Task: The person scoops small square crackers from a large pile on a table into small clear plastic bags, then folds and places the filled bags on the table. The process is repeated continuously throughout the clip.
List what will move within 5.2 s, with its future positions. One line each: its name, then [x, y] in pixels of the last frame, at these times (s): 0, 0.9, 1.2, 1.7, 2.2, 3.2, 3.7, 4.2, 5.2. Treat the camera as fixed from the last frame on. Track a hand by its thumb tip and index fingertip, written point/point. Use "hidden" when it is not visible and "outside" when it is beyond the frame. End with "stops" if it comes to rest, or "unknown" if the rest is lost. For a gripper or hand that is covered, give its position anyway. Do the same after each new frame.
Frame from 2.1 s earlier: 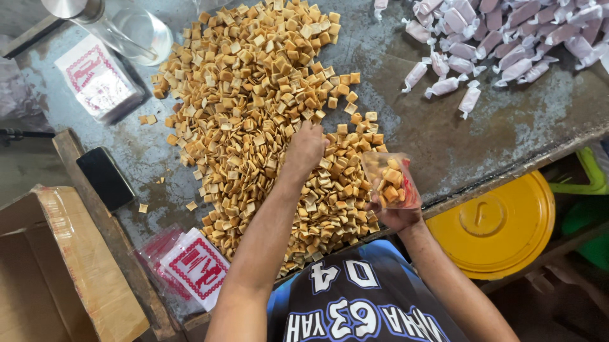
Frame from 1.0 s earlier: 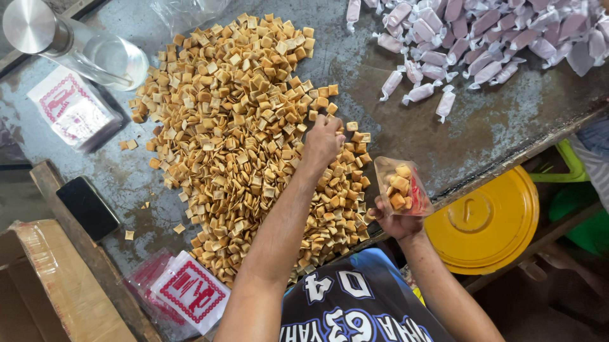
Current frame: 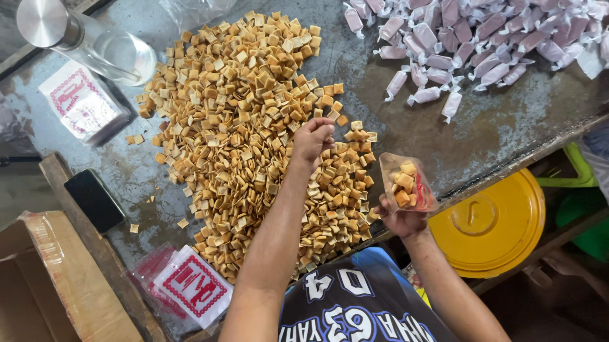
clear red-printed plastic bag of crackers: [407, 184] [413, 183] [419, 184] [422, 183] [418, 185] [325, 191] [437, 203] [424, 202] [410, 229]
left hand: [332, 128]/[332, 122] [321, 113]/[337, 120] [360, 131]/[354, 127] [330, 109]/[332, 114] [330, 127]/[326, 124] [297, 179]/[310, 181] [364, 138]/[364, 124] [338, 172]/[343, 169] [323, 195]/[320, 190]
right hand: [422, 189]/[399, 180] [425, 188]/[405, 176] [432, 192]/[410, 180] [431, 195]/[410, 179] [435, 192]/[409, 180] [341, 187]/[313, 188] [444, 200]/[416, 190] [436, 203]/[416, 194] [422, 235]/[399, 222]

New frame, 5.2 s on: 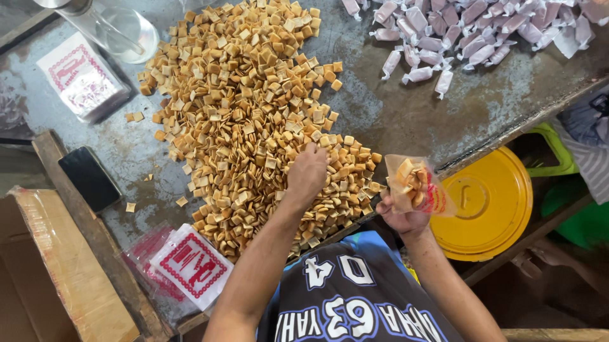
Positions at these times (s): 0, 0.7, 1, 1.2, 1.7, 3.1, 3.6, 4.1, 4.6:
clear red-printed plastic bag of crackers: [415, 186] [384, 187] [395, 189] [395, 191] [387, 185] [400, 180] [367, 174] [365, 183] [363, 171]
left hand: [327, 168]/[323, 164] [292, 162]/[292, 157] [321, 162]/[315, 158] [323, 162]/[318, 156] [316, 147]/[314, 142] [334, 144]/[331, 142] [342, 160]/[347, 149] [381, 150]/[381, 151] [351, 171]/[351, 170]
right hand: [427, 192]/[404, 180] [396, 159]/[373, 171] [410, 173]/[391, 182] [418, 183]/[402, 193] [412, 178]/[396, 190] [422, 178]/[400, 175] [395, 171]/[369, 174] [377, 166]/[342, 159] [383, 163]/[361, 165]

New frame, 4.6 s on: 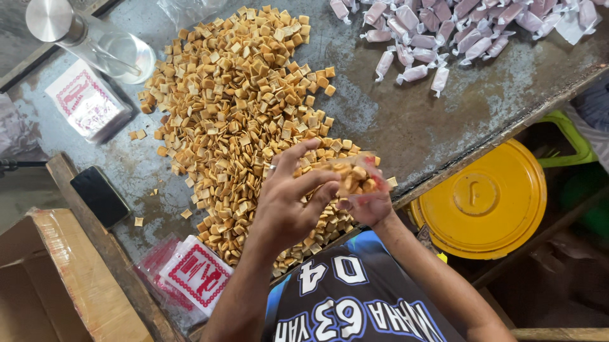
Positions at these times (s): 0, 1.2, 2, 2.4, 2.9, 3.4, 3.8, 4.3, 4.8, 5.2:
clear red-printed plastic bag of crackers: [356, 179] [327, 187] [325, 164] [344, 181] [381, 167] [487, 164] [444, 166] [424, 164] [422, 169] [413, 163]
left hand: [333, 186]/[335, 184] [307, 200]/[318, 169] [292, 153]/[320, 151] [332, 164]/[343, 165] [362, 153]/[377, 159] [399, 188]/[396, 183] [362, 179]/[359, 181] [336, 181]/[332, 177] [342, 187]/[343, 186] [317, 159]/[329, 168]
right hand: [377, 169]/[354, 172] [341, 201]/[324, 176] [377, 175]/[353, 146] [348, 172]/[343, 171] [404, 186]/[377, 160] [505, 182]/[476, 154] [465, 181]/[442, 159] [441, 177]/[410, 154] [440, 185]/[414, 166] [431, 179]/[405, 160]

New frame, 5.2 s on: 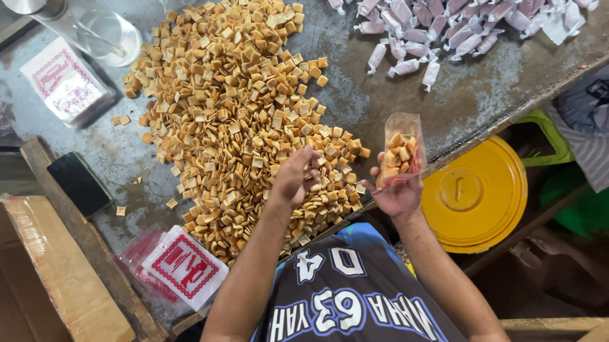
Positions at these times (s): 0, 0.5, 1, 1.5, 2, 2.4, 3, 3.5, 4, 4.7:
clear red-printed plastic bag of crackers: [402, 152] [402, 161] [391, 161] [386, 160] [346, 160] [312, 171] [324, 165] [310, 178] [303, 175] [280, 193]
left hand: [307, 147]/[318, 156] [335, 155]/[330, 154] [327, 167]/[328, 166] [306, 156]/[310, 149] [267, 169]/[275, 159] [253, 183]/[262, 165] [310, 215]/[279, 166] [291, 160]/[310, 163] [288, 174]/[292, 180] [257, 185]/[248, 188]
right hand: [418, 168]/[394, 149] [421, 179]/[395, 160] [412, 174]/[385, 156] [410, 169]/[384, 157] [372, 159]/[342, 151] [338, 164]/[305, 163] [347, 172]/[318, 159] [317, 190]/[305, 152] [321, 160]/[323, 172] [298, 189]/[298, 186]

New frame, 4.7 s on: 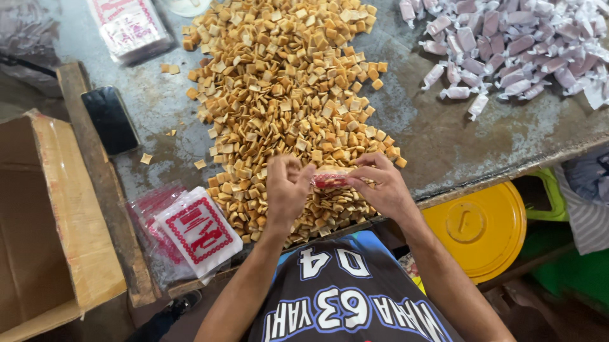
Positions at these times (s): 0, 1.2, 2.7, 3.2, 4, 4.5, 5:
clear red-printed plastic bag of crackers: [332, 178] [161, 163] stops
clear plastic bag with red label: [199, 231] [199, 231] [249, 183] [349, 141] [373, 172] [386, 162] [400, 149]
left hand: [313, 164]/[301, 166] [141, 174]/[113, 172] [222, 188]/[210, 177] [314, 148]/[305, 139] [373, 159]/[376, 159] [380, 171]/[390, 167] [383, 169]/[388, 152]
right hand: [348, 179]/[348, 176] [315, 196]/[316, 197] [335, 218]/[328, 183] [364, 176]/[371, 151] [373, 172]/[363, 173] [397, 161]/[397, 157] [417, 153]/[430, 132]

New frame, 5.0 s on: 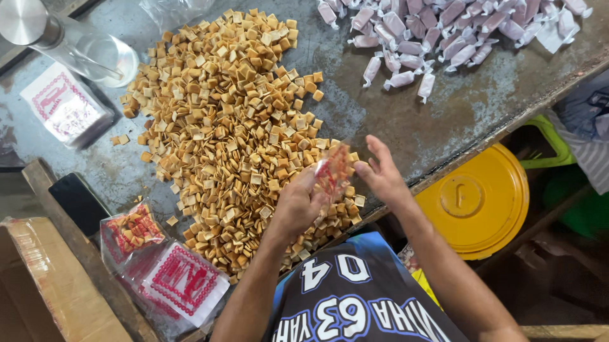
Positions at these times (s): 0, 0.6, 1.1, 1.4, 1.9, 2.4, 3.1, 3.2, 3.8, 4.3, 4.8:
clear plastic bag with red label: [332, 172] [400, 162] [418, 169] [406, 166] [403, 167] [403, 171] [399, 167] [399, 166] [369, 169] [378, 162] [394, 167]
left hand: [324, 194]/[326, 174] [338, 143]/[337, 127] [349, 168]/[346, 160] [319, 142]/[328, 140] [351, 167]/[352, 162] [329, 144]/[337, 139] [348, 151]/[348, 147] [337, 139]/[340, 132] [357, 179]/[359, 154] [347, 140]/[359, 127] [341, 141]/[338, 139]
right hand: [357, 166]/[368, 138] [418, 155]/[400, 143] [434, 168]/[426, 169] [424, 165]/[415, 166] [420, 169]/[410, 167] [422, 168]/[413, 167] [418, 168]/[408, 170] [418, 164]/[409, 164] [384, 173]/[377, 177] [404, 167]/[389, 165] [417, 168]/[396, 162]

